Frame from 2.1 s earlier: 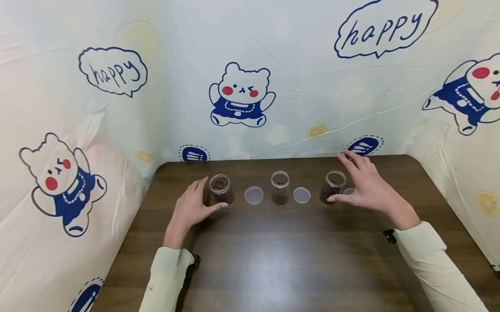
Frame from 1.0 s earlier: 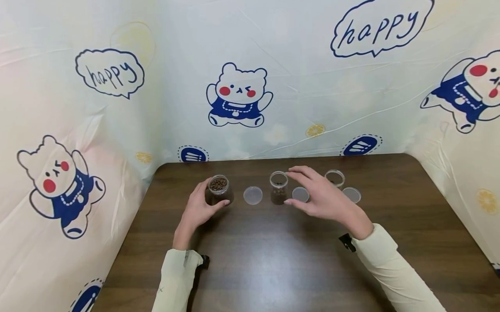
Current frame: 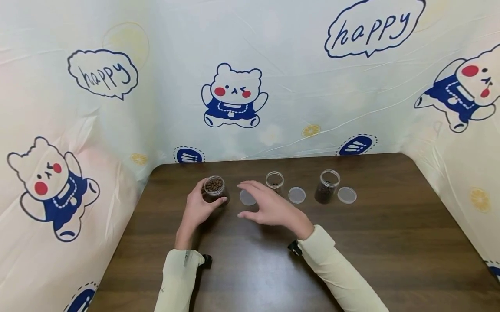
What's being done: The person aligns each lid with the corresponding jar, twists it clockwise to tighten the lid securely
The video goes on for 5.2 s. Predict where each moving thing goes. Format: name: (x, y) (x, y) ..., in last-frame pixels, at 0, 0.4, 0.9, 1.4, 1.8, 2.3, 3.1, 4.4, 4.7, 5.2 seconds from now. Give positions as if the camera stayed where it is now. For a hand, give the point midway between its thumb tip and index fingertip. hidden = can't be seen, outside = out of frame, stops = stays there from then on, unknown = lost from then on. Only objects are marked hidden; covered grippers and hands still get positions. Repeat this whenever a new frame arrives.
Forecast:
clear jar of coffee beans: (216, 192) (216, 191) (216, 191) (215, 191) (216, 190) (216, 191) (217, 193) (252, 206) (265, 211) (274, 217)
round translucent plastic lid: (248, 197) (248, 197) (244, 197) (244, 196) (243, 197) (243, 197) (241, 200) (279, 216) (288, 220) (297, 221)
left hand: (210, 189) (209, 189) (210, 191) (210, 191) (210, 191) (210, 191) (212, 193) (250, 208) (261, 212) (271, 217)
right hand: (231, 200) (225, 201) (231, 198) (234, 197) (235, 196) (235, 197) (231, 200) (269, 216) (280, 220) (289, 221)

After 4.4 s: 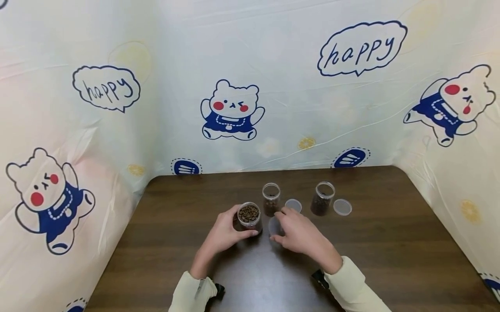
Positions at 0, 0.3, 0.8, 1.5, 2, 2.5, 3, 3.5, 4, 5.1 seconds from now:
clear jar of coffee beans: (249, 218) (261, 224) (271, 229) (273, 231) stops
round translucent plastic lid: (276, 228) (284, 232) (293, 233) (295, 236) (296, 237) (297, 229) (296, 224) (294, 227) (286, 223) (272, 225)
left hand: (247, 220) (257, 224) (267, 229) stops
right hand: (266, 228) (276, 232) (285, 233) (286, 238) (290, 242) (290, 230) (288, 224) (283, 228) (274, 224) (262, 228)

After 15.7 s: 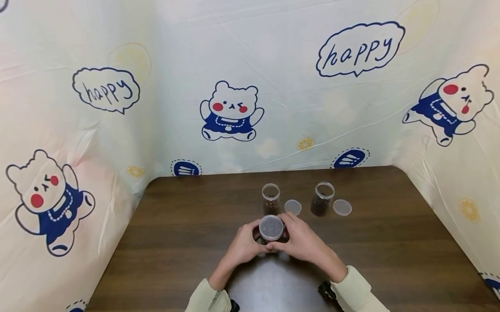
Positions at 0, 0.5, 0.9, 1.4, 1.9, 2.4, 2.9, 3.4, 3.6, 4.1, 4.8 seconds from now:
clear jar of coffee beans: (271, 236) (270, 235) (266, 232) (252, 225) (237, 219) (226, 212) (221, 208) stops
round translucent plastic lid: (271, 226) (270, 226) (265, 222) (252, 216) (236, 209) (224, 204) (219, 198) stops
left hand: (266, 237) (266, 237) (261, 233) (247, 226) (231, 220) (219, 213) (215, 209) stops
right hand: (264, 234) (264, 235) (259, 230) (245, 224) (231, 217) (220, 210) (215, 204) (216, 202) stops

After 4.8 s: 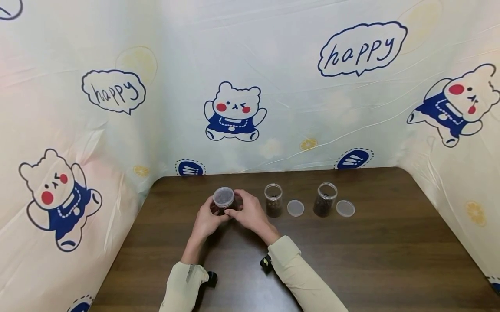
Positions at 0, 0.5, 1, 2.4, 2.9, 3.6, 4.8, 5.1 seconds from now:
clear jar partly filled with beans: (273, 199) (273, 199) (273, 199) (274, 199) (274, 198) (274, 199) (274, 215) (273, 223)
round translucent plastic lid: (295, 208) (295, 208) (295, 208) (293, 207) (293, 207) (293, 208) (291, 223) (293, 234)
left hand: (218, 206) (215, 199) (228, 195) (267, 198) (271, 198) (271, 199) (271, 216) (270, 225)
right hand: (222, 201) (224, 199) (240, 194) (283, 205) (284, 207) (285, 207) (284, 226) (287, 234)

